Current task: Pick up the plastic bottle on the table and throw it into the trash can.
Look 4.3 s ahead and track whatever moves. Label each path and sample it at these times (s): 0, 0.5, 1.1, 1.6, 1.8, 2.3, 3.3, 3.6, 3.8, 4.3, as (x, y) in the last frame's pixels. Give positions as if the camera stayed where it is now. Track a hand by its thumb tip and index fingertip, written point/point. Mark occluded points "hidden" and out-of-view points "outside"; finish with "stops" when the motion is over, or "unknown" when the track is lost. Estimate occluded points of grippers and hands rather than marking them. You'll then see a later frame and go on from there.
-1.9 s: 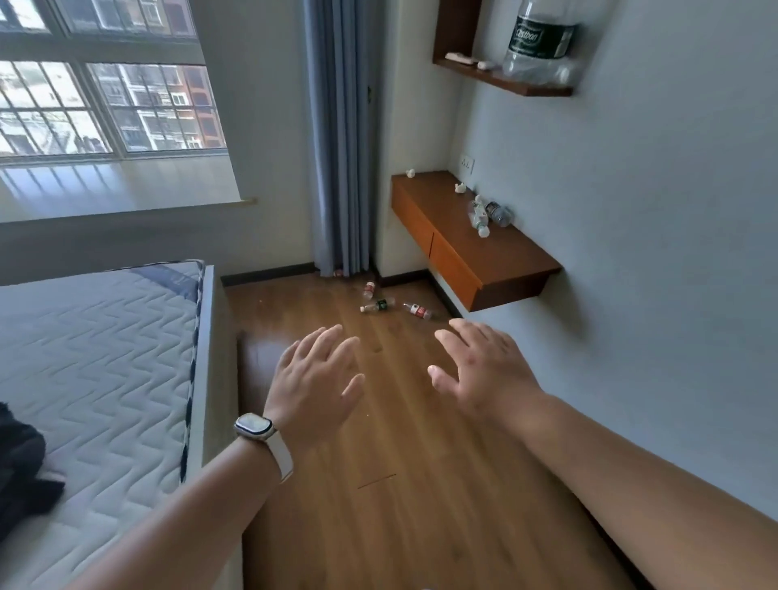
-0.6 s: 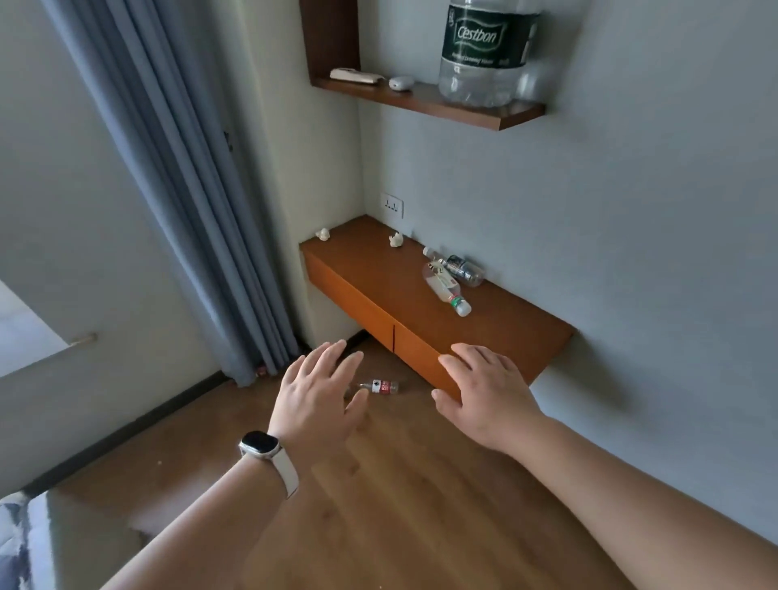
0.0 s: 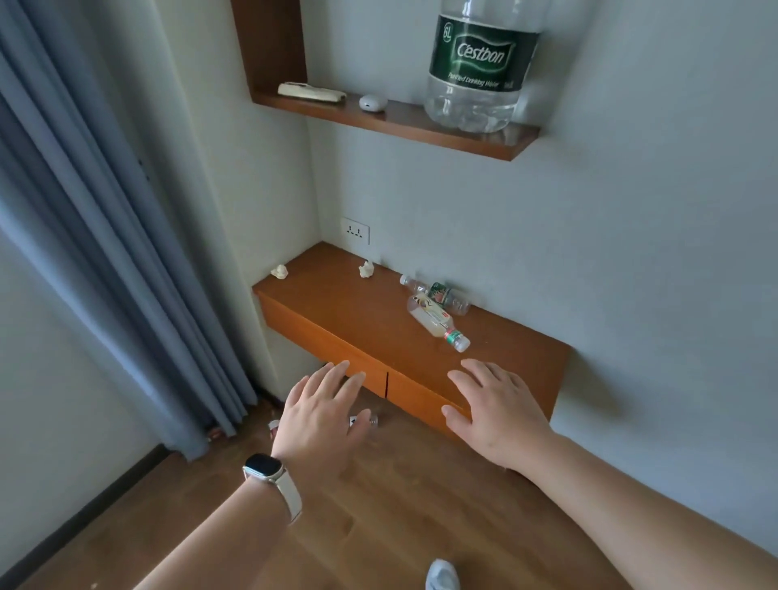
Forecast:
white-label plastic bottle: (436, 321) (436, 321) (436, 321) (436, 321) (426, 326) (410, 332) (446, 315) (509, 327) (571, 352) outside
green-label clear water bottle: (440, 294) (440, 294) (440, 294) (440, 294) (432, 294) (432, 301) (509, 316) (580, 341) (649, 381) outside
left hand: (367, 411)/(359, 379) (400, 323)/(398, 305) (431, 311)/(431, 296) (424, 323)/(441, 301) (414, 319)/(427, 302) (402, 330)/(406, 311) (445, 315)/(445, 302) (509, 331)/(510, 314) (570, 358)/(574, 338) outside
right hand: (445, 403)/(450, 372) (442, 318)/(444, 304) (470, 295)/(474, 284) (453, 296)/(458, 282) (442, 293)/(449, 279) (438, 302)/(448, 289) (497, 323)/(514, 315) (558, 346)/(581, 343) (624, 389)/(649, 386) outside

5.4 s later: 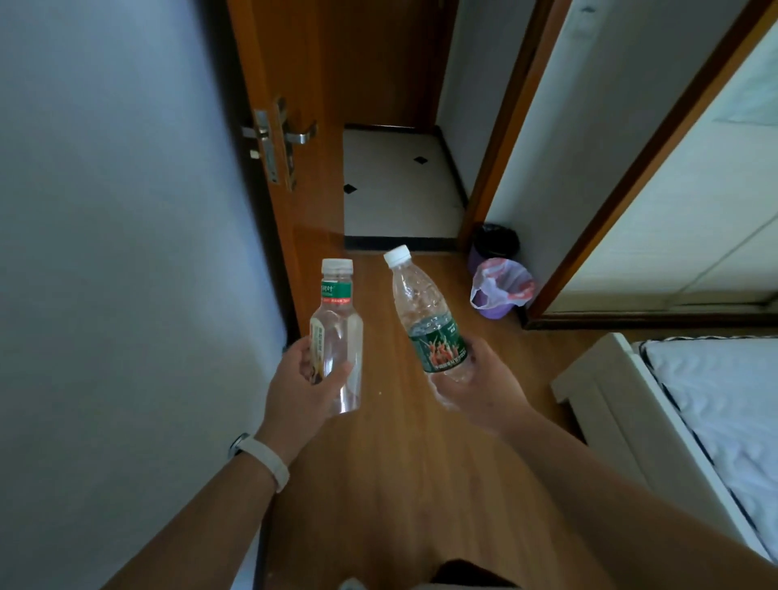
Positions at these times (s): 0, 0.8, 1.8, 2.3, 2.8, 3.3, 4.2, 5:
white-label plastic bottle: (336, 339) (424, 195) (450, 121) (458, 111) (505, 107) (527, 121) (499, 220) (515, 205)
green-label clear water bottle: (429, 324) (497, 203) (508, 134) (514, 124) (545, 134) (555, 148) (512, 228) (516, 203)
left hand: (349, 362)/(328, 339) (430, 210)/(419, 198) (452, 132)/(448, 125) (458, 122)/(453, 115) (504, 115)/(498, 111) (525, 129)/(521, 124) (499, 225)/(495, 221) (504, 200)/(503, 202)
right hand: (431, 378)/(449, 346) (491, 232)/(507, 216) (497, 150)/(515, 144) (502, 138)/(518, 135) (534, 141)/(548, 141) (545, 151)/(558, 155) (501, 229)/(511, 234) (522, 208)/(527, 212)

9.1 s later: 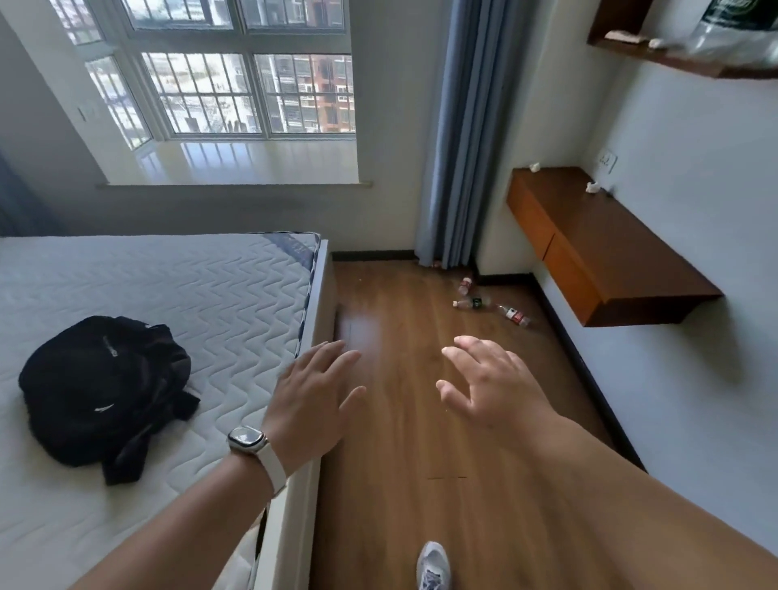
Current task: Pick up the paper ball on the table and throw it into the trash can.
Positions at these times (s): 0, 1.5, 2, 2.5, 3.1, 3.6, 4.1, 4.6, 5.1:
left hand: (361, 388)/(356, 356) (425, 188)/(430, 180) (485, 169)/(485, 167) (533, 151)/(530, 152) (531, 140)/(534, 141) (531, 151)/(535, 149) (543, 162)/(546, 158) (536, 166)/(539, 165) (548, 165)/(550, 163)
right hand: (442, 382)/(445, 353) (465, 178)/(476, 182) (517, 174)/(522, 175) (567, 155)/(572, 157) (567, 148)/(576, 151) (568, 156)/(578, 160) (586, 176)/(597, 172) (586, 188)/(591, 186) (584, 184)/(588, 182)

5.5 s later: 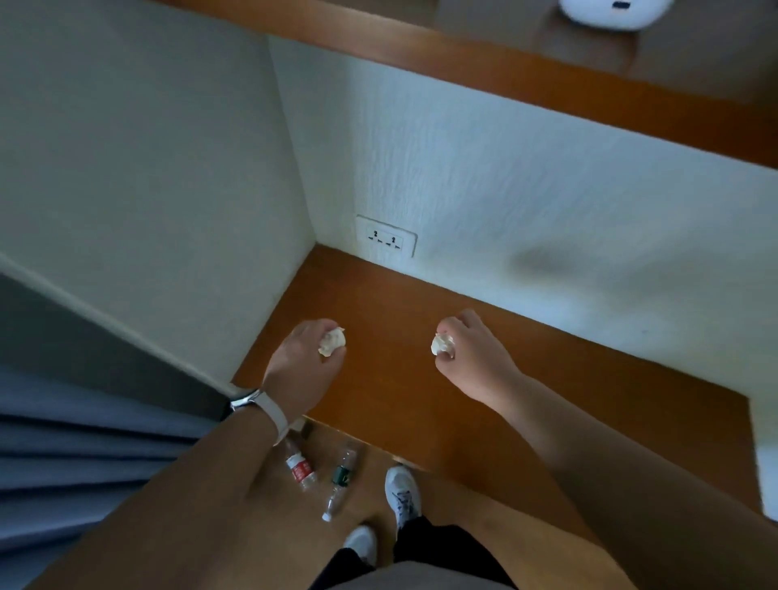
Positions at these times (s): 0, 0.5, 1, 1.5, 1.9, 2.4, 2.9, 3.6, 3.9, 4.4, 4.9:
white crumpled paper ball: (332, 341) (420, 376) (716, 568) outside hidden outside outside hidden hidden hidden hidden
white crumpled paper ball: (441, 346) (554, 427) outside outside hidden hidden hidden hidden hidden hidden hidden
left hand: (344, 347)/(336, 324) (430, 389)/(434, 355) (728, 589)/(747, 542) outside outside outside outside unknown
right hand: (440, 351)/(437, 331) (552, 438)/(554, 408) outside outside unknown

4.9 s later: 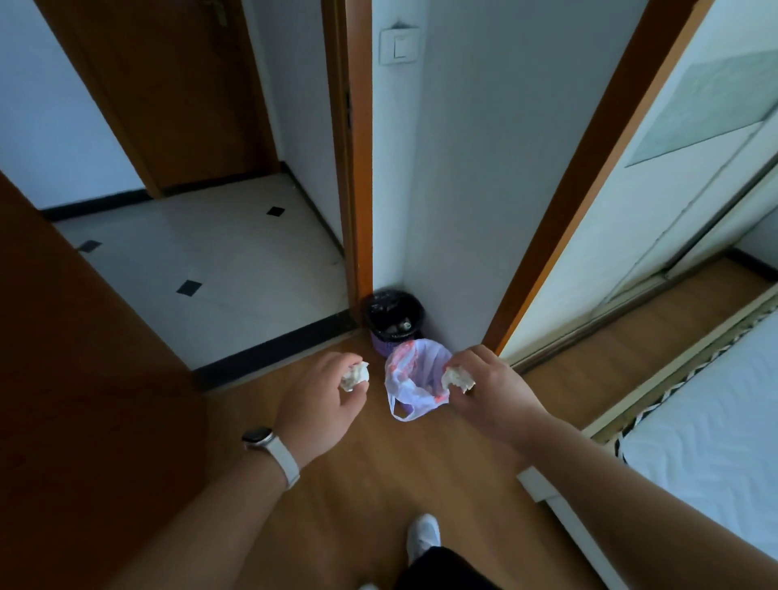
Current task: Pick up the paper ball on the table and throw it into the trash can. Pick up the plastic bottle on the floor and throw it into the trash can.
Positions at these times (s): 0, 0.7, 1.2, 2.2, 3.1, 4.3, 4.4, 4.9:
white crumpled paper ball: (355, 376) (403, 275) (414, 279) (423, 366) (423, 366) hidden hidden hidden
white crumpled paper ball: (457, 380) (446, 297) (442, 293) (428, 333) (428, 333) hidden hidden hidden
left hand: (365, 386)/(361, 364) (407, 279)/(408, 268) (415, 282)/(420, 274) (407, 368)/(409, 364) (419, 274)/(426, 265) (542, 237)/(564, 228) (585, 259)/(610, 248) outside
right hand: (447, 394)/(447, 366) (445, 304)/(444, 292) (441, 302)/(442, 293) (427, 379)/(430, 375) (443, 279)/(454, 278) (598, 281)/(631, 282) (647, 313)/(688, 310) outside

